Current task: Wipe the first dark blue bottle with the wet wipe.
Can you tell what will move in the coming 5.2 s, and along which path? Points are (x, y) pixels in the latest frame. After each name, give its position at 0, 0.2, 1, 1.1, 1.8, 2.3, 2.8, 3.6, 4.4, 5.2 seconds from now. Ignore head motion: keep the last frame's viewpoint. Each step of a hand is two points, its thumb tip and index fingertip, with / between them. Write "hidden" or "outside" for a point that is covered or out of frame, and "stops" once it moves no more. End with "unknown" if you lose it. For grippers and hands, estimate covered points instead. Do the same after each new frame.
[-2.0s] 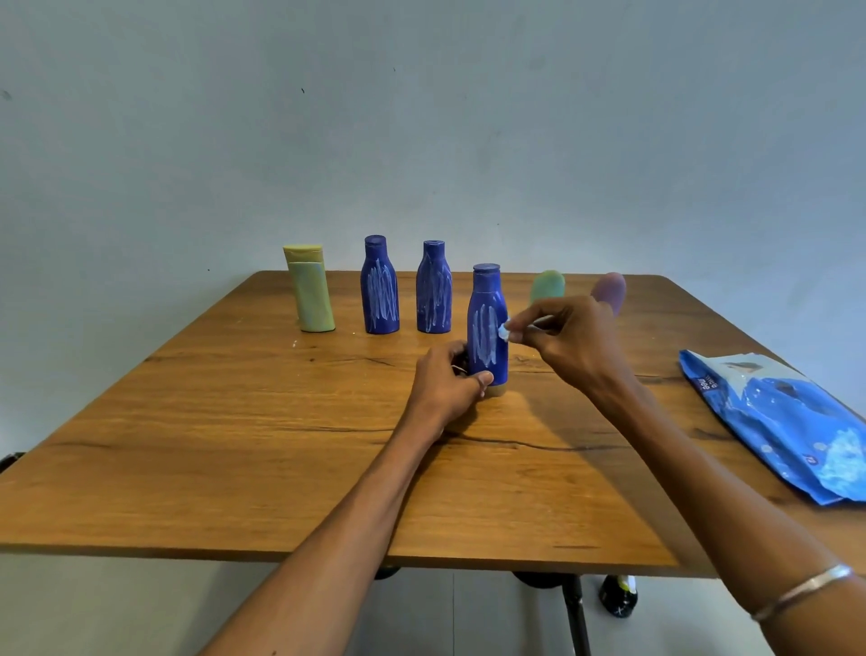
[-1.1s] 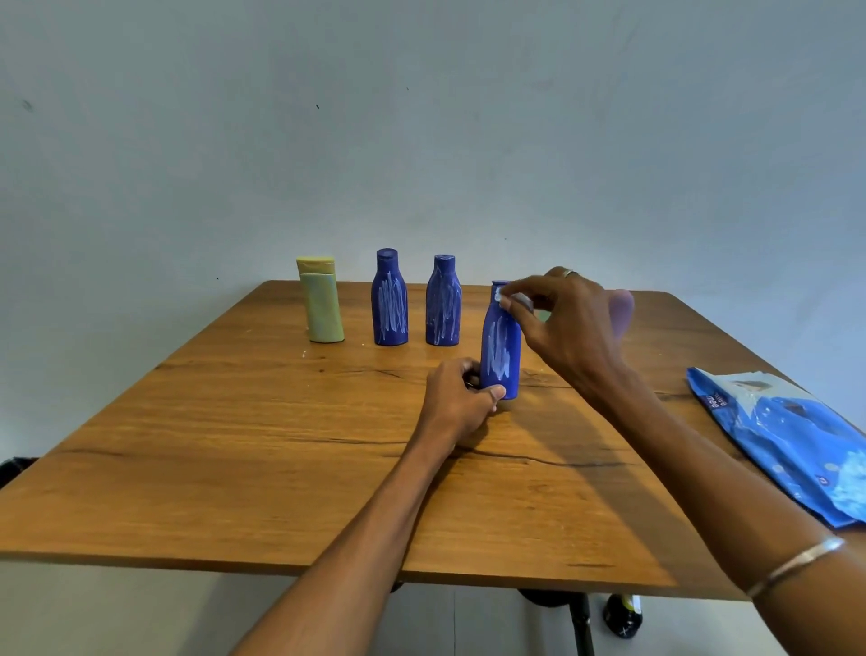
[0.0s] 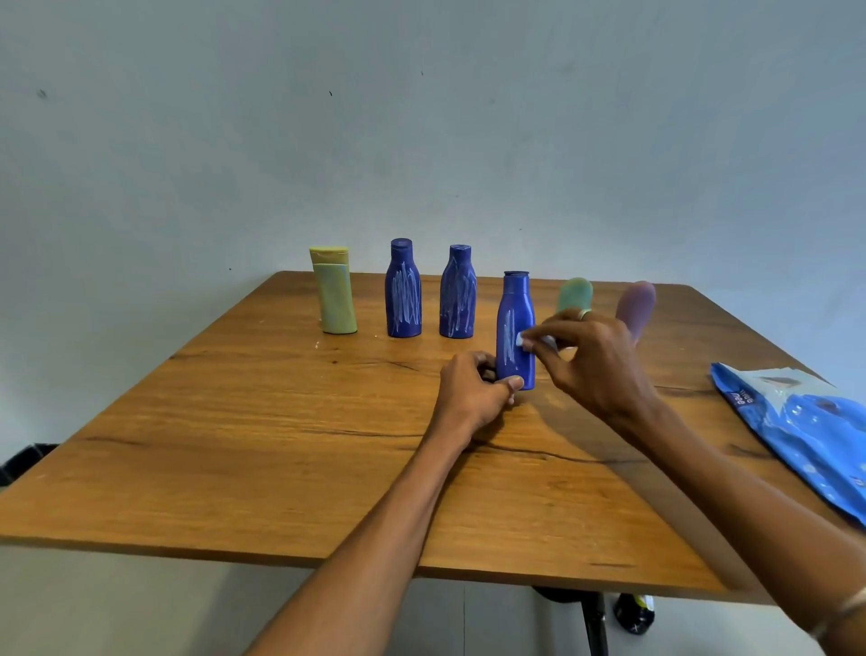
dark blue bottle: (516, 333) (509, 327) (523, 329) (516, 326) (515, 326) (521, 327) (533, 337) (514, 323) (510, 327) (511, 332)
white wet wipe: (522, 341) (518, 339) (520, 362) (512, 363) (520, 345) (523, 336) (512, 325) (500, 352) (510, 274) (496, 300)
right hand: (530, 344)/(526, 331) (528, 346)/(522, 330) (530, 373)/(523, 357) (520, 374)/(512, 361) (528, 356)/(528, 336) (534, 343)/(534, 319) (520, 331)/(525, 316) (510, 358)/(504, 340) (520, 273)/(522, 255) (499, 302)/(498, 290)

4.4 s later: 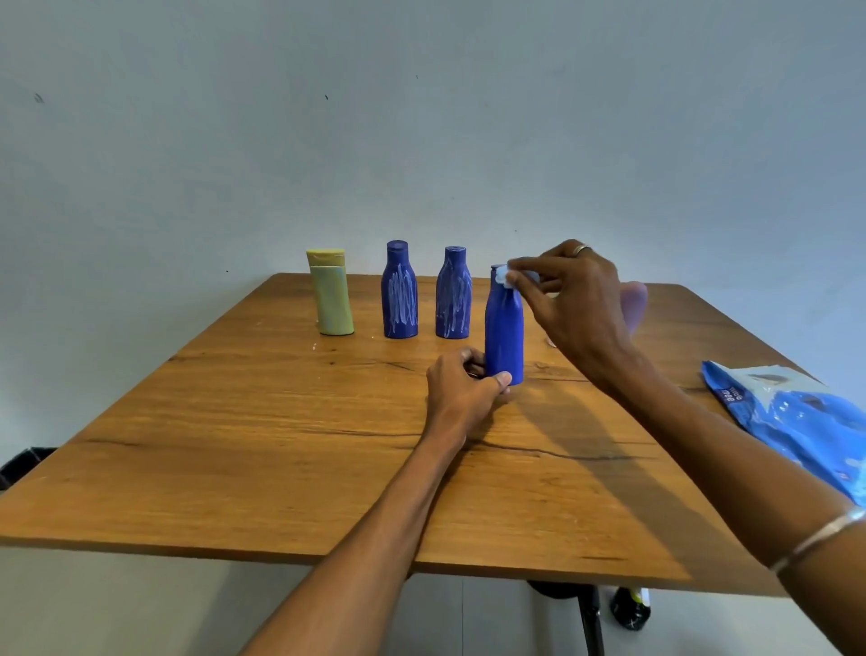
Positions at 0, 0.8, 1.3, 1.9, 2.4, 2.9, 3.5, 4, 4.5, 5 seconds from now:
dark blue bottle: (505, 327) (505, 332) (508, 332) (501, 320) (489, 316) (480, 313) (484, 318) (487, 319) (498, 316) (497, 316)
white wet wipe: (503, 276) (490, 301) (503, 276) (493, 355) (511, 363) (511, 375) (516, 362) (529, 365) (507, 372) (503, 373)
left hand: (505, 377)/(492, 362) (505, 379)/(493, 362) (507, 381)/(494, 365) (502, 372)/(496, 357) (494, 363)/(483, 346) (502, 352)/(510, 345) (487, 341)/(509, 354) (488, 336)/(508, 339) (490, 334)/(519, 343) (493, 334)/(518, 342)
right hand: (513, 274)/(515, 257) (493, 303)/(492, 291) (502, 266)/(500, 260) (504, 357)/(498, 341) (519, 360)/(514, 350) (515, 372)/(513, 362) (512, 367)/(516, 351) (521, 365)/(529, 357) (499, 381)/(536, 360) (496, 381)/(533, 350)

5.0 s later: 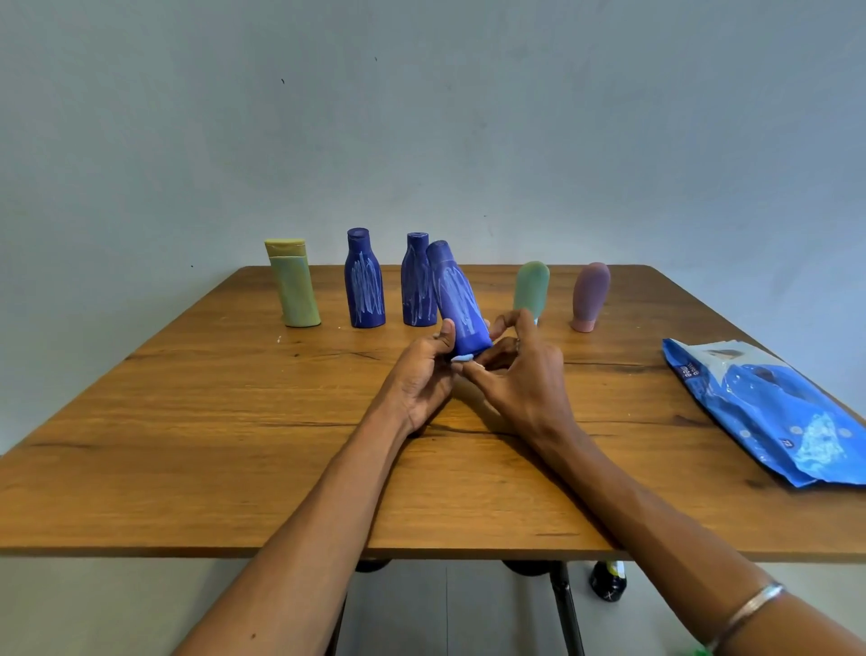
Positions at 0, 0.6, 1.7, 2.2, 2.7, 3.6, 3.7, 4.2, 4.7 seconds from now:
dark blue bottle: (457, 302) (448, 300) (459, 307) (467, 313) (474, 315) (469, 313) (471, 314) (472, 318) (476, 320)
white wet wipe: (463, 358) (481, 341) (485, 350) (496, 333) (500, 326) (490, 332) (492, 333) (483, 284) (478, 271)
left hand: (454, 319)/(480, 327) (447, 326)/(468, 327) (452, 336)/(476, 340) (455, 340)/(479, 338) (461, 342)/(485, 336) (458, 340)/(478, 331) (459, 340)/(480, 332) (463, 343)/(482, 337) (466, 343)/(475, 336)
right hand: (457, 366)/(492, 334) (492, 343)/(490, 326) (471, 356)/(478, 344) (489, 339)/(502, 311) (496, 331)/(502, 312) (487, 331)/(493, 326) (486, 331)/(494, 328) (480, 283)/(490, 277) (477, 271)/(488, 266)

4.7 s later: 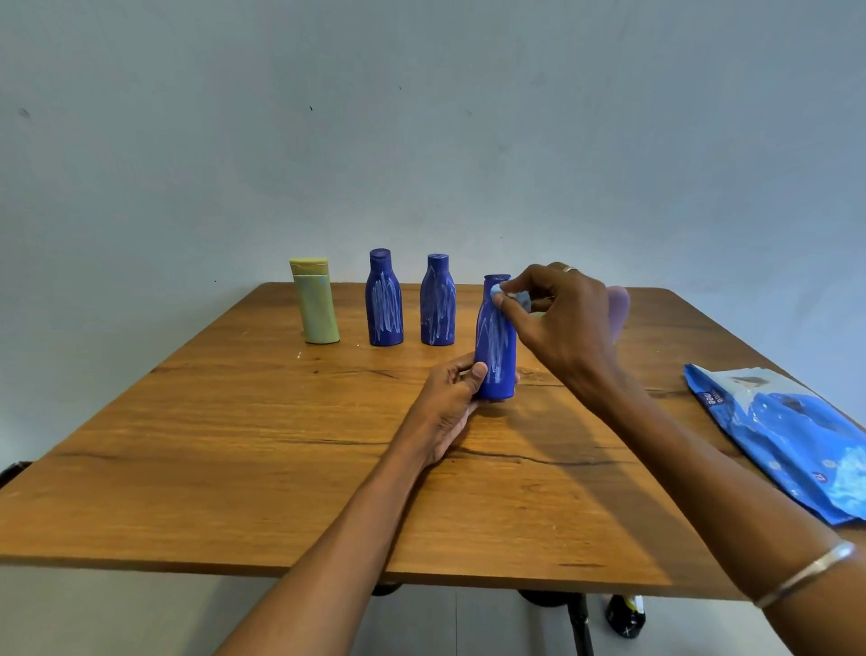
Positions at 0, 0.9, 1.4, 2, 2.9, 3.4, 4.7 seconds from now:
dark blue bottle: (495, 341) (493, 339) (489, 332) (493, 343) (490, 341) (487, 338) (477, 335)
white wet wipe: (499, 293) (494, 284) (477, 339) (486, 320) (485, 287) (494, 308) (493, 332)
right hand: (498, 293)/(509, 289) (489, 303)/(488, 288) (474, 372)/(460, 349) (478, 323)/(472, 303) (487, 277)/(487, 273) (495, 314)/(488, 299) (487, 338)/(482, 318)

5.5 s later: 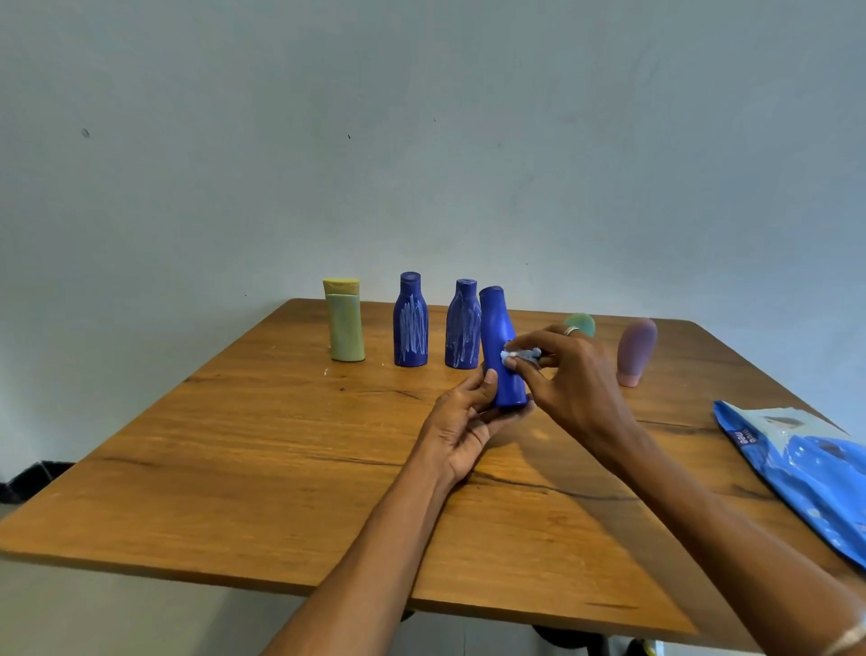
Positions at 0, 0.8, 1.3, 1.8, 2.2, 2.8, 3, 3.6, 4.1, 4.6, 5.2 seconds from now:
dark blue bottle: (499, 348) (521, 360) (521, 348) (524, 363) (529, 367) (523, 366) (504, 357) (508, 363) (501, 359) (516, 364) (502, 356)
white wet wipe: (516, 357) (521, 320) (513, 370) (539, 300) (549, 306) (549, 315) (520, 367) (531, 394) (509, 417) (531, 400) (526, 414)
left hand: (499, 380)/(508, 367) (523, 401)/(514, 372) (517, 401)/(511, 373) (512, 397)/(512, 382) (506, 400)/(519, 388) (502, 394)/(519, 385) (491, 388)/(507, 375) (501, 393)/(497, 374) (489, 390)/(488, 371) (512, 396)/(500, 372) (499, 388)/(496, 364)
right hand: (511, 360)/(511, 343) (523, 327)/(516, 311) (504, 381)/(496, 362) (535, 296)/(532, 289) (539, 294)/(538, 302) (552, 313)/(546, 308) (521, 370)/(524, 363) (527, 399)/(533, 393) (500, 428)/(509, 412) (529, 399)/(532, 386) (527, 412)/(530, 397)

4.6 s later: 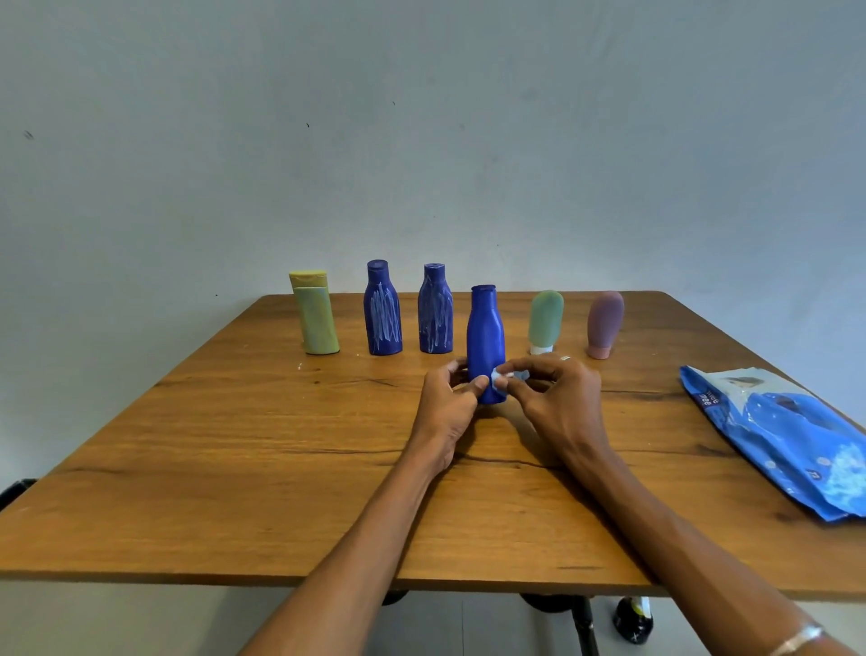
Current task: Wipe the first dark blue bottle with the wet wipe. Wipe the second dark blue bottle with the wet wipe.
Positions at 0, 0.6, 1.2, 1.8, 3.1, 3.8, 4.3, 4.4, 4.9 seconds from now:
dark blue bottle: (486, 345) (470, 338) (475, 327) (484, 330) (492, 315) stops
white wet wipe: (502, 379) (499, 393) (494, 386) (519, 373) (517, 370) (495, 374) (483, 366) (478, 364) (486, 359)
left hand: (485, 377)/(473, 355) (470, 370)/(467, 347) (474, 360)/(474, 338) (481, 357)/(473, 333) (488, 350)/(473, 324) (431, 359)/(414, 339) (441, 341)/(417, 319) (440, 340)/(419, 319) (447, 350)/(426, 334)
right hand: (500, 378)/(502, 365) (500, 392)/(502, 377) (503, 386)/(502, 376) (529, 372)/(533, 360) (525, 366)/(530, 355) (481, 383)/(496, 353) (477, 366)/(482, 351) (479, 361)/(482, 349) (499, 352)/(497, 339)

